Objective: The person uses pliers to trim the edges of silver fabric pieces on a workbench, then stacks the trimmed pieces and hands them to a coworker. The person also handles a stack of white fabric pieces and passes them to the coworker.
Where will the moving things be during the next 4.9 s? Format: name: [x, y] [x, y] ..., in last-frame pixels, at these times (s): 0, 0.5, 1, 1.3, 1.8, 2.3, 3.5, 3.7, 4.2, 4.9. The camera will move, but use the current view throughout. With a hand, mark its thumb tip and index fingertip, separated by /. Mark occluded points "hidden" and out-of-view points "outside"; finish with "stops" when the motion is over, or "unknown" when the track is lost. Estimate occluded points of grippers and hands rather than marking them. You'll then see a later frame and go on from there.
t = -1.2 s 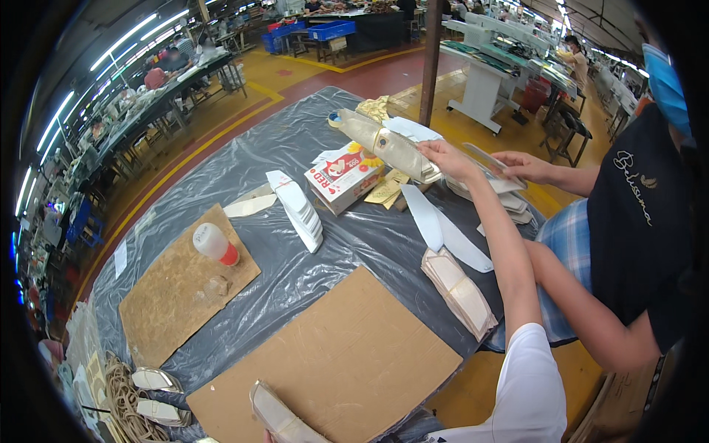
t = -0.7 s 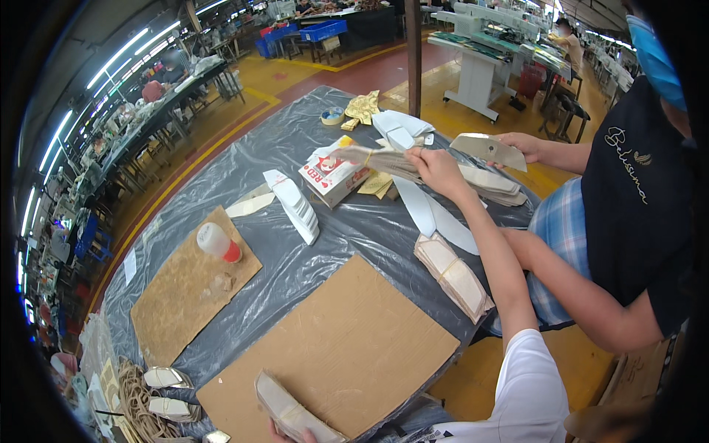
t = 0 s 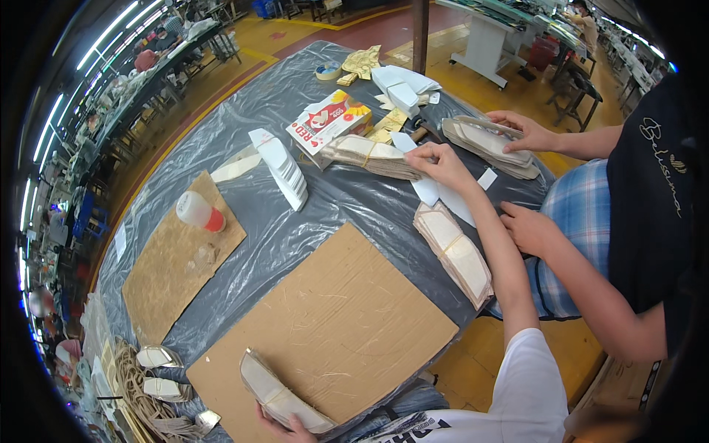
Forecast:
banded bundle of silver fabric pieces with a dark spot: [371, 156] [367, 169] [360, 170] [363, 171] [374, 170] [376, 170] [373, 170] [370, 171] [378, 168] [390, 151]
right hand: [409, 163]/[408, 158] [409, 185]/[406, 155] [411, 167]/[407, 163] [409, 161]/[407, 162] [403, 168]/[403, 158] [415, 183]/[404, 159] [410, 155]/[411, 161] [415, 186]/[407, 170] [414, 189]/[402, 165] [410, 176]/[412, 141]

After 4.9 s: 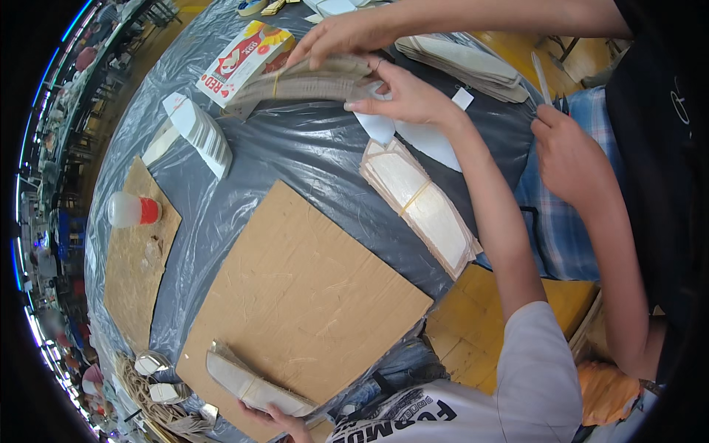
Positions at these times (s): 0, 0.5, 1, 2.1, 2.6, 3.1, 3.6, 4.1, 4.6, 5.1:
banded bundle of silver fabric pieces with a dark spot: [297, 84] hidden hidden [281, 102] [281, 102] [281, 102] [281, 102] [281, 102] [440, 40] [436, 37]
left hand: [264, 405]/[235, 398] [261, 403]/[232, 397] [258, 402]/[232, 395] [269, 391]/[238, 384] stops
right hand: [352, 109]/[353, 63] [442, 261]/[450, 221] [441, 262]/[443, 241] [441, 260]/[433, 245] [446, 252]/[439, 239] [445, 253]/[440, 241] [444, 252]/[446, 247] [470, 130]/[479, 112] [462, 60]/[446, 39] [444, 65]/[438, 54]

